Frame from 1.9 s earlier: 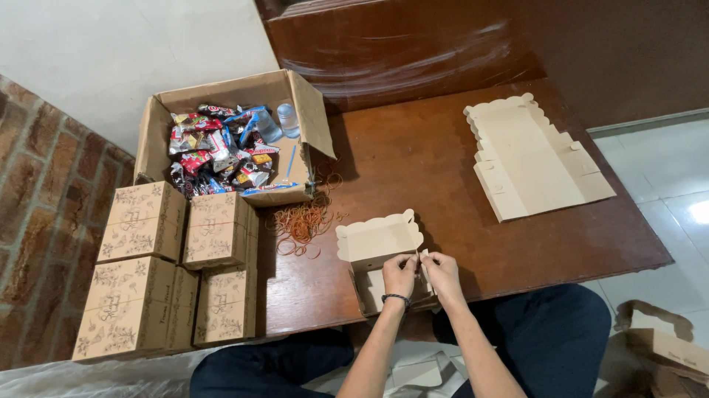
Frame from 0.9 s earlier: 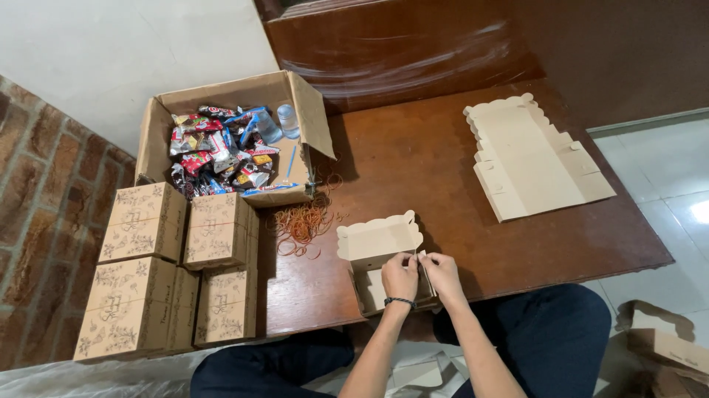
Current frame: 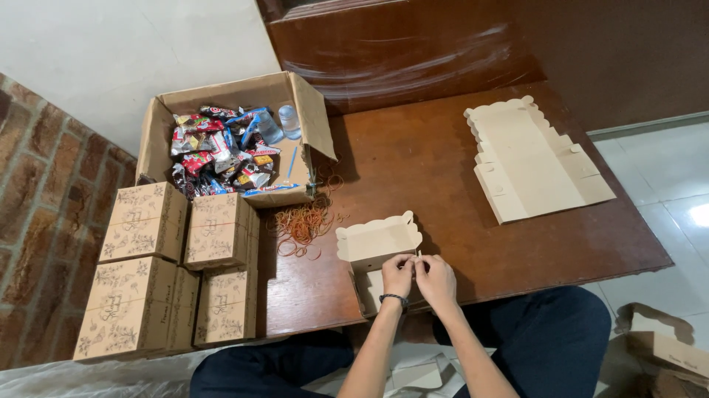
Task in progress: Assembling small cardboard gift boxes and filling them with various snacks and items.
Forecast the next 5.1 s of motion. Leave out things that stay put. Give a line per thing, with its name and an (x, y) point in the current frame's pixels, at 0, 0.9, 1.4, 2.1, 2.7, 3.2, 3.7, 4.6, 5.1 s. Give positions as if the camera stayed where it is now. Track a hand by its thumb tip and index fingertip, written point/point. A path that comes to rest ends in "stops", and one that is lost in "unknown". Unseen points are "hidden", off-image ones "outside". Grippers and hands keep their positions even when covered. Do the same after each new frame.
left hand: (412, 261)/(415, 257) (411, 266)/(411, 263) (358, 271)/(352, 259) (350, 278)/(346, 271) (346, 280)/(347, 278) (341, 281)/(350, 283) (350, 278)/(356, 285) (354, 277)/(359, 283) (355, 277)/(359, 280)
right hand: (417, 261)/(417, 263) (422, 261)/(425, 267) (419, 260)/(424, 271) (371, 257)/(374, 261) (355, 267)/(359, 275) (359, 276)/(360, 280) (363, 279)/(362, 284) (365, 278)/(364, 280) (365, 280)/(364, 279)

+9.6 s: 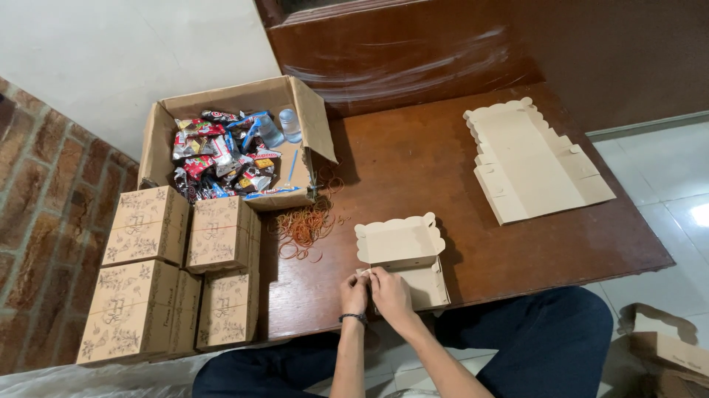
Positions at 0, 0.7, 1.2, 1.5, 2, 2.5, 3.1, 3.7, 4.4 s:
left hand: (367, 273)/(368, 284) (365, 274)/(367, 280) (366, 276)/(366, 281) (369, 274)/(368, 277) (374, 270)/(368, 274) (370, 271)/(367, 280) (375, 267)/(362, 272) (361, 239)/(351, 223) (361, 252)/(367, 242)
right hand: (373, 276)/(370, 278) (375, 274)/(370, 276) (374, 274)/(369, 276) (378, 273)/(374, 275) (383, 273)/(378, 276) (384, 274)/(385, 272) (434, 234)/(456, 210) (429, 230)/(431, 213) (435, 230)/(426, 235)

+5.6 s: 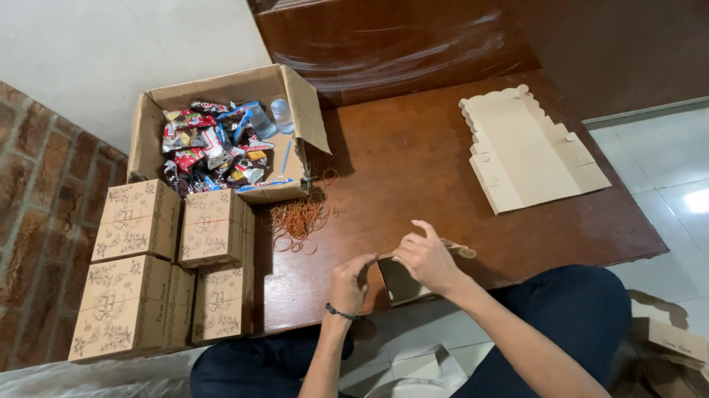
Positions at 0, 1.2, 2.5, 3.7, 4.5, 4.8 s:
small cardboard gift box with scalloped lid: (413, 269) (405, 259) (415, 238) stops
left hand: (364, 269)/(377, 256) (360, 251)/(364, 241) (375, 254)/(378, 248) stops
right hand: (389, 256)/(396, 256) (398, 252)/(402, 256) (384, 255)/(380, 257) stops

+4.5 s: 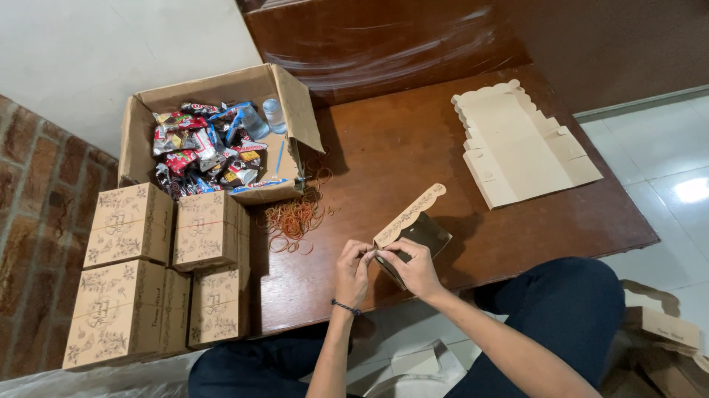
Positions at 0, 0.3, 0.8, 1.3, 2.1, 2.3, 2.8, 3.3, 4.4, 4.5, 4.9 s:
small cardboard gift box with scalloped lid: (411, 237) (413, 238) (412, 236) (414, 236) (415, 235) (416, 235) (416, 235) (416, 239) (372, 255) (372, 254) (378, 251)
left hand: (373, 251)/(377, 251) (374, 251)/(378, 249) (371, 249)/(375, 243) (376, 250)/(377, 245) (375, 254)/(379, 244) (380, 252)/(378, 241) (383, 246)/(375, 233) (377, 247)/(370, 233) (324, 240)/(318, 230) (331, 240)/(307, 226) (390, 254)/(380, 246)
right hand: (380, 254)/(382, 254) (381, 254)/(380, 253) (379, 254)/(374, 247) (385, 250)/(380, 249) (384, 247)/(381, 250) (385, 246)/(382, 249) (393, 246)/(391, 249) (388, 246)/(376, 243) (409, 231)/(413, 235) (409, 228)/(408, 232) (409, 230)/(407, 227)

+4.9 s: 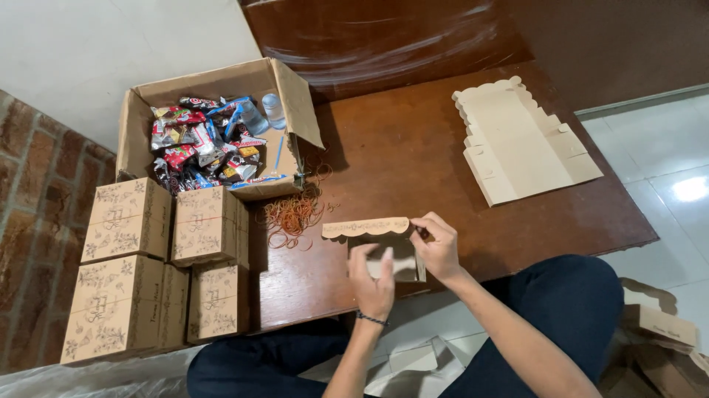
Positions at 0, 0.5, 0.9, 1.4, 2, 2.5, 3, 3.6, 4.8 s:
small cardboard gift box with scalloped lid: (378, 249) (376, 254) (373, 255) (362, 246) (359, 248) (361, 249) (360, 249) (360, 246) (352, 257)
left hand: (390, 251)/(379, 244) (404, 232)/(401, 251) (384, 234)/(391, 248) (391, 241)/(392, 245) (389, 247)/(391, 243) (387, 243)/(392, 243) (387, 243)/(392, 243) (389, 245)/(389, 241) (388, 247)/(389, 236)
right hand: (409, 228)/(407, 225) (397, 238)/(400, 245) (399, 237)/(395, 241) (398, 237)/(398, 235) (397, 239)/(396, 238) (396, 235)/(393, 234) (397, 235)/(394, 235) (397, 237)/(390, 238) (391, 247)/(387, 232)

